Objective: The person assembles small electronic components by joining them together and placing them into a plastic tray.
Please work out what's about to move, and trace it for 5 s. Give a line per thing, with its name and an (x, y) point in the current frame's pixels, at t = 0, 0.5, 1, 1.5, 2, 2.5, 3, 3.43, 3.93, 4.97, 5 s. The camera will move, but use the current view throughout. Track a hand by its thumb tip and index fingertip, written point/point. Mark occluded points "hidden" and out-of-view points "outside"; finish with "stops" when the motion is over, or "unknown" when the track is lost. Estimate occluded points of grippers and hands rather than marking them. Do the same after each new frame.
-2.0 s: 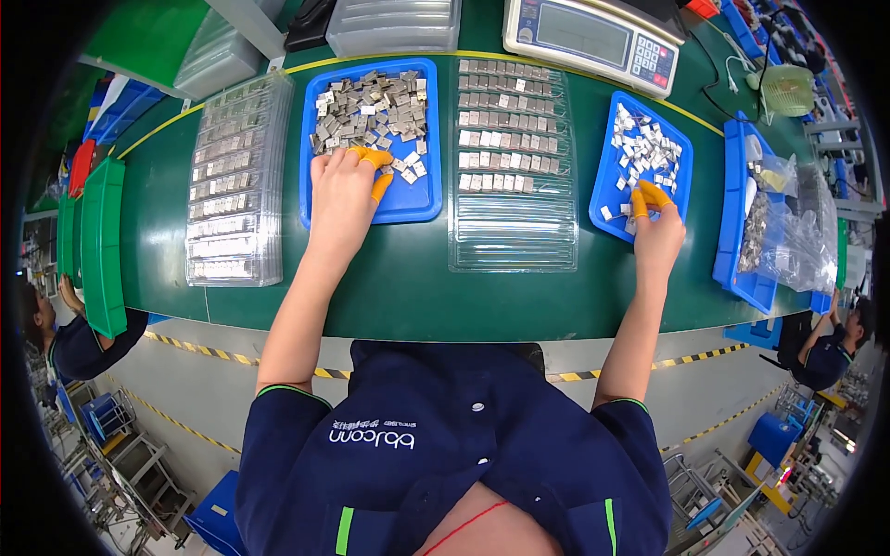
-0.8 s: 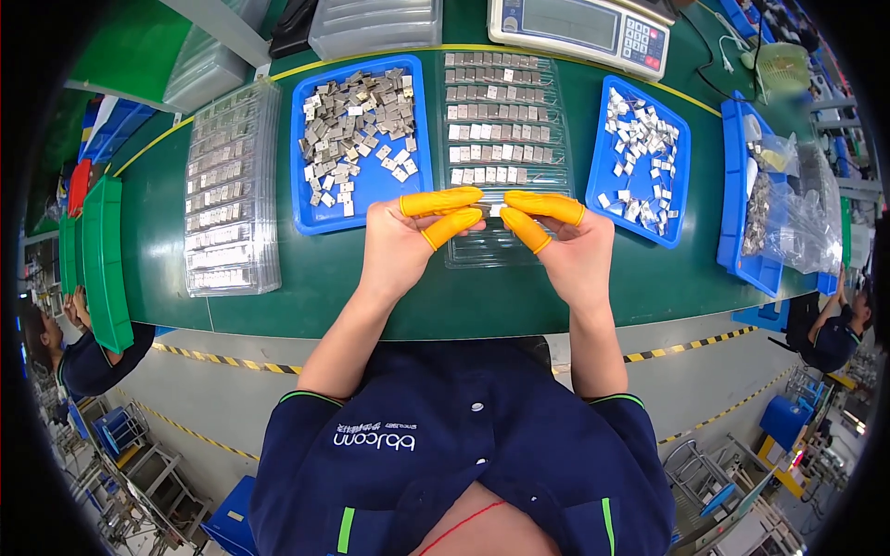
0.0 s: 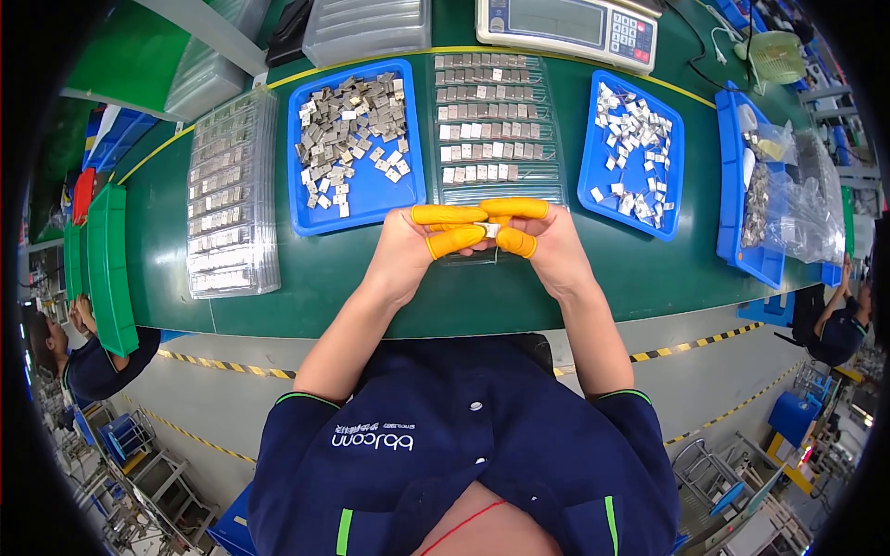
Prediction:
small metal connector shell: (481, 228) (494, 245) (483, 192) (505, 181) (525, 171) stops
small metal connector shell: hidden hidden hidden hidden hidden hidden hidden (402, 171) (443, 198) (481, 239) (482, 241)
white connector insert with wires: hidden hidden hidden hidden hidden hidden hidden (553, 164) (453, 199) (484, 241) (485, 243)
left hand: (471, 231)/(478, 214) (482, 243)/(490, 230) (480, 210)/(477, 191) (511, 222)/(501, 180) (369, 173)/(365, 158) (372, 175)/(371, 162) (377, 181)/(385, 167) (389, 176)/(392, 160) (425, 211)/(423, 185) (468, 249)/(473, 230) (468, 248)/(473, 229)
right hand: (491, 235)/(485, 210) (499, 245)/(488, 229) (536, 193)/(540, 177) (536, 188)/(532, 175) (612, 184)/(624, 167) (639, 166)/(653, 162) (657, 178)/(671, 164) (558, 178)/(565, 151) (462, 207)/(466, 185) (483, 253)/(479, 235) (482, 252)/(479, 234)

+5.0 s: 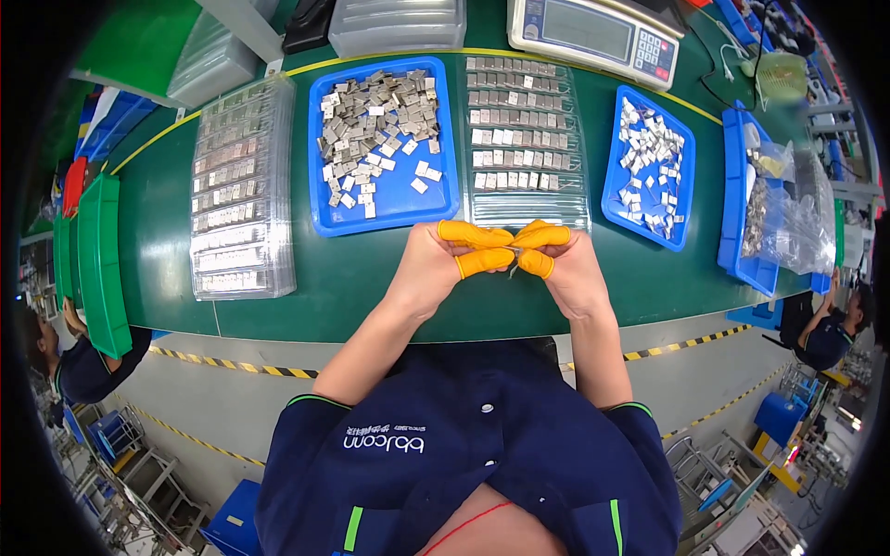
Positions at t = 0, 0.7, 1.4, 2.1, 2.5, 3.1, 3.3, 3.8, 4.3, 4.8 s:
small metal connector shell: (510, 249) (539, 216) (563, 182) stops
small metal connector shell: hidden hidden hidden (412, 184) (409, 182) (431, 189) (440, 185) (451, 181) (497, 223) (504, 240)
white connector insert with wires: hidden hidden hidden hidden hidden hidden (644, 170) (570, 187) (508, 226) (510, 242)
left hand: (502, 257)/(505, 237) (524, 229)/(524, 206) (401, 201)/(366, 163) (413, 193)/(396, 177) (410, 187)/(404, 181) (428, 193)/(436, 177) (436, 196)/(443, 176) (439, 192)/(444, 169) (485, 227)/(488, 208) (491, 249)/(496, 228)
right hand: (515, 261)/(511, 243) (562, 219)/(564, 201) (604, 189)/(600, 171) (645, 194)/(647, 184) (623, 197)/(634, 184) (658, 194)/(664, 188) (646, 183)/(646, 169) (581, 197)/(578, 176) (528, 229)/(525, 207) (525, 250)/(525, 228)

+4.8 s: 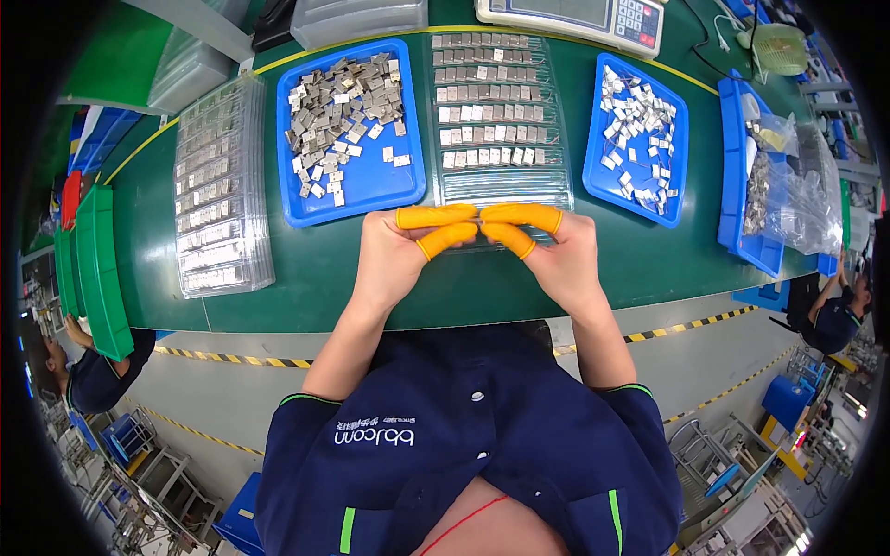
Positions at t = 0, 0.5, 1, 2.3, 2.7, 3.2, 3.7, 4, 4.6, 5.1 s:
small metal connector shell: (476, 220) (494, 231) hidden (552, 240) (547, 178) (540, 168) hidden hidden hidden hidden
white connector insert with wires: (481, 221) (498, 233) hidden (556, 242) (552, 181) hidden hidden hidden hidden hidden
left hand: (462, 229)/(467, 207) (482, 233)/(488, 215) (507, 222)/(507, 222) (546, 246)/(545, 241) (541, 178)/(543, 185) (534, 172)/(534, 174) (547, 215)/(534, 157) (548, 216)/(534, 162) (548, 214)/(538, 158) (548, 213)/(540, 159)
right hand: (498, 229)/(496, 206) (499, 235)/(497, 221) (527, 233)/(530, 209) (555, 259)/(549, 252) (563, 193)/(567, 176) (565, 184)/(567, 169) (578, 169)/(571, 160) (574, 170)/(567, 160) (596, 179)/(574, 165) (587, 176)/(579, 161)

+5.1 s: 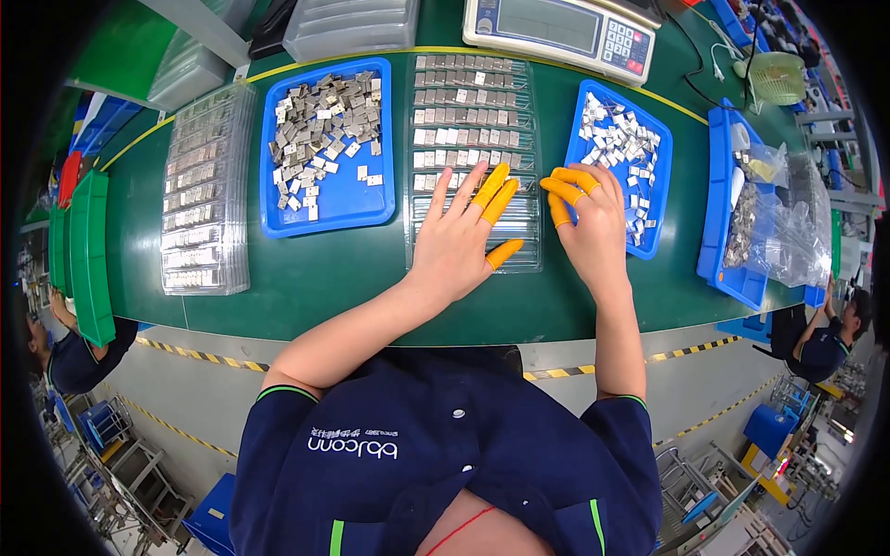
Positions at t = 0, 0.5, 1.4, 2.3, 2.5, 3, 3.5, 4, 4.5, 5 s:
left hand: (517, 240)/(512, 184) (477, 248)/(457, 188) (475, 248)/(455, 192) (468, 262)/(429, 195) (465, 261)/(425, 196) (445, 265)/(408, 211) (437, 264)/(407, 214) stops
right hand: (560, 203)/(552, 188) (539, 204)/(536, 188) (495, 202)/(488, 183) (511, 201)/(510, 178) (512, 197)/(510, 170) (474, 232)/(477, 210) (444, 232)/(438, 207) (458, 228)/(453, 204) unknown

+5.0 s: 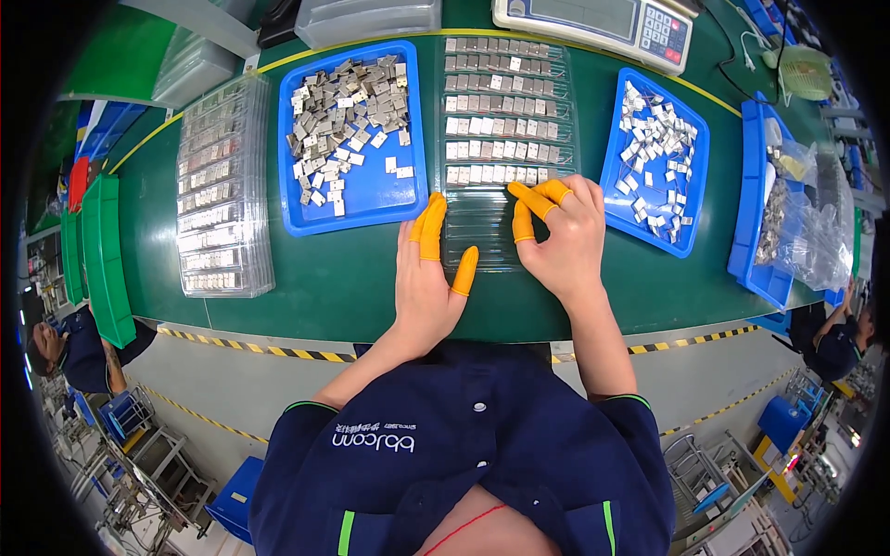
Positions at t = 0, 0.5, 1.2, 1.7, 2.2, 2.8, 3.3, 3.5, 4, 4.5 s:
right hand: (530, 218)/(526, 194) (538, 220)/(541, 198) (564, 215)/(572, 197) (572, 195)/(572, 177) (561, 199)/(561, 183) (555, 191)/(557, 177) (557, 189)/(558, 175) (590, 196)/(594, 181) (634, 194)/(641, 183) (639, 197)/(654, 188)

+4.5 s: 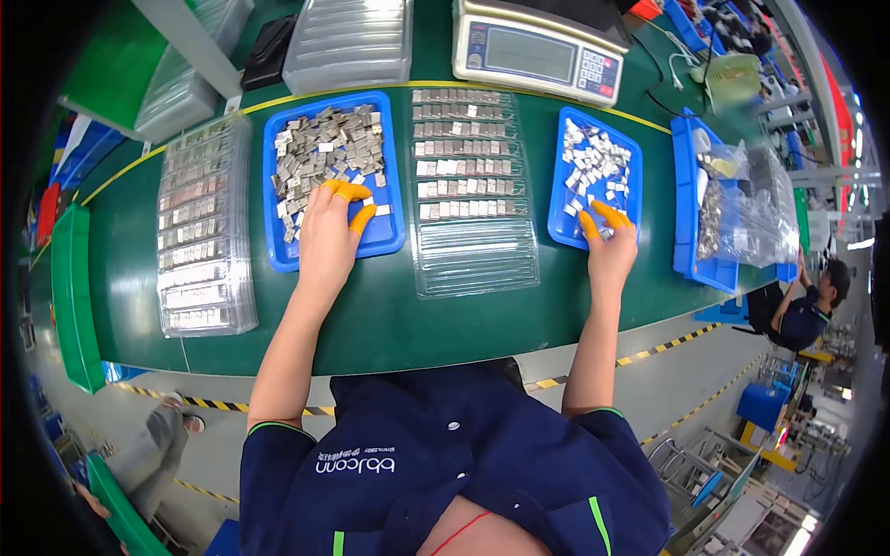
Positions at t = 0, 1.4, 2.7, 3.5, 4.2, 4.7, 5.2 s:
small metal connector shell: hidden (413, 233) (435, 305) (433, 263) (431, 232) hidden hidden
white connector insert with wires: hidden (424, 222) (440, 305) hidden hidden hidden hidden
left hand: (369, 210)/(361, 197) (398, 247)/(400, 222) (422, 305)/(429, 291) (428, 267)/(426, 264) (347, 222)/(346, 222) (309, 212)/(305, 201) (297, 218)/(282, 187)
right hand: (586, 217)/(598, 208) (441, 229)/(443, 205) (437, 311)/(426, 293) (438, 280)/(440, 260) (455, 238)/(449, 231) (420, 154)/(411, 146) (329, 205)/(323, 159)

